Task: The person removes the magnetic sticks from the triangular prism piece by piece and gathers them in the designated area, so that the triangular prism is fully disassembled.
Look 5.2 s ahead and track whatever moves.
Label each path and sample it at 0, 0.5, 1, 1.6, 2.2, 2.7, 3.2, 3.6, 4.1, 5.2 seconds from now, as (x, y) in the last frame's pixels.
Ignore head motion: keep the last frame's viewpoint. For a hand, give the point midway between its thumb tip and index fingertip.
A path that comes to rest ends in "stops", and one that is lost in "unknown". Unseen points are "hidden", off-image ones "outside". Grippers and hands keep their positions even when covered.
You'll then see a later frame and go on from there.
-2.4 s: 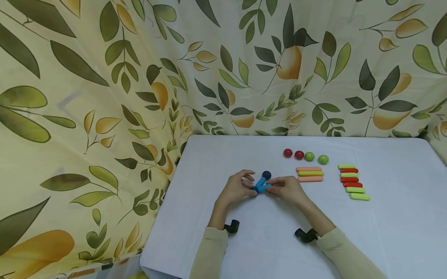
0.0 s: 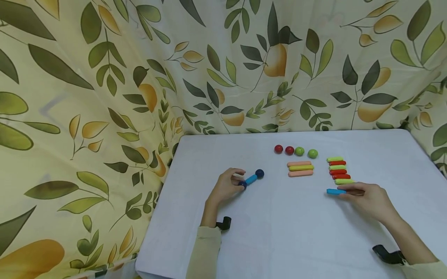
light blue magnetic stick: (336, 191) (346, 194) (351, 193) stops
dark blue magnetic ball: (259, 174) (261, 175) (261, 176) (260, 176) (261, 176) (261, 177) (260, 177) (258, 178) (261, 176) (269, 154)
dark blue magnetic ball: (243, 184) (241, 183) (241, 182) (240, 181) (240, 179) (240, 179) (240, 178) (239, 178) (236, 179) (235, 180)
right hand: (345, 192) (358, 195) (364, 193) (358, 185) (307, 176) (278, 173) (268, 174) (265, 176) (268, 175) (275, 153)

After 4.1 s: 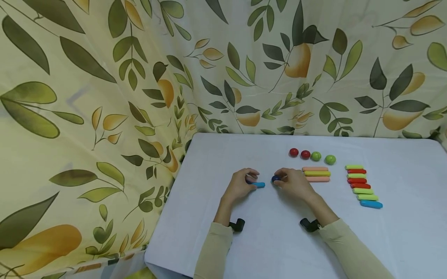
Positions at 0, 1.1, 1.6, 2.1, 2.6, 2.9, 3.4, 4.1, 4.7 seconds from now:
dark blue magnetic ball: (275, 179) (284, 157) (284, 148) stops
right hand: (282, 178) (291, 156) (291, 148) (292, 147) (291, 147) (287, 148) (280, 162) (272, 185) (278, 184)

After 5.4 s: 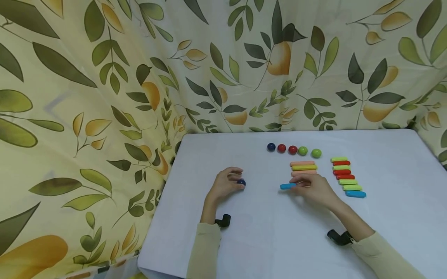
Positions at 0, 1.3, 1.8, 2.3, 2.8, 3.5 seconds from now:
light blue magnetic stick: (288, 186) (361, 204) (358, 200) stops
dark blue magnetic ball: (242, 183) (242, 182) (242, 181) (243, 180) (247, 168) (251, 147)
left hand: (251, 179) (252, 178) (252, 178) (253, 175) (257, 164) (261, 144)
right hand: (299, 185) (375, 205) (375, 202) (377, 202) (382, 203) (379, 205)

